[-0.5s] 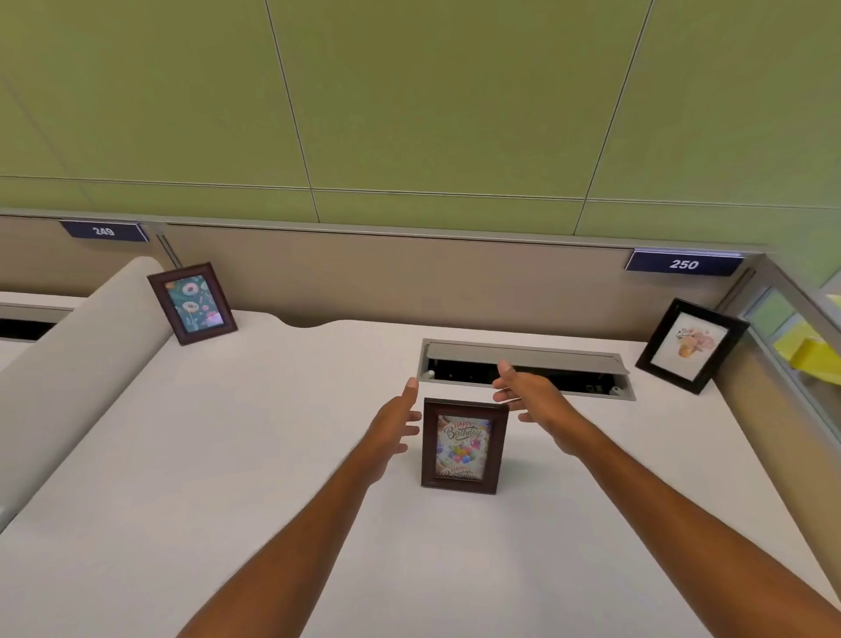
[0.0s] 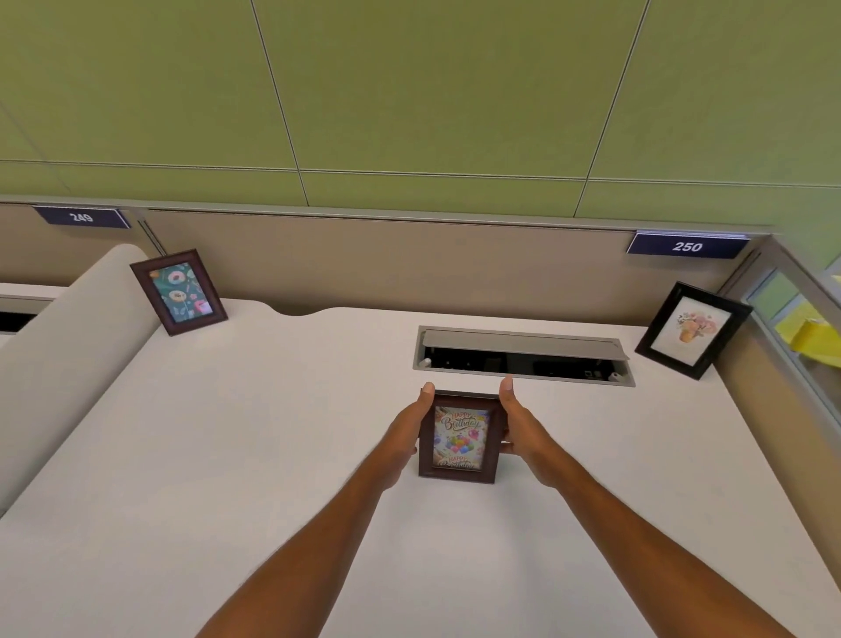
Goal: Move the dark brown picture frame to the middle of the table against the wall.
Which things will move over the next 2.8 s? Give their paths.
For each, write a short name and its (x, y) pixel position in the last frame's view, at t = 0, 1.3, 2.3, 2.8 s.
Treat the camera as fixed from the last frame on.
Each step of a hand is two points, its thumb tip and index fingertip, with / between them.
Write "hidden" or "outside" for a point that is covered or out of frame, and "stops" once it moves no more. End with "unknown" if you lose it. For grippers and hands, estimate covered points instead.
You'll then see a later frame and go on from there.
dark brown picture frame with birthday print: (461, 437) (380, 343) (374, 303) (373, 300)
left hand: (430, 389)/(446, 406) (347, 300)/(373, 319) (346, 266)/(363, 287) (348, 265)/(361, 284)
right hand: (505, 383)/(475, 400) (412, 285)/(390, 315) (398, 252)/(383, 281) (396, 250)/(382, 278)

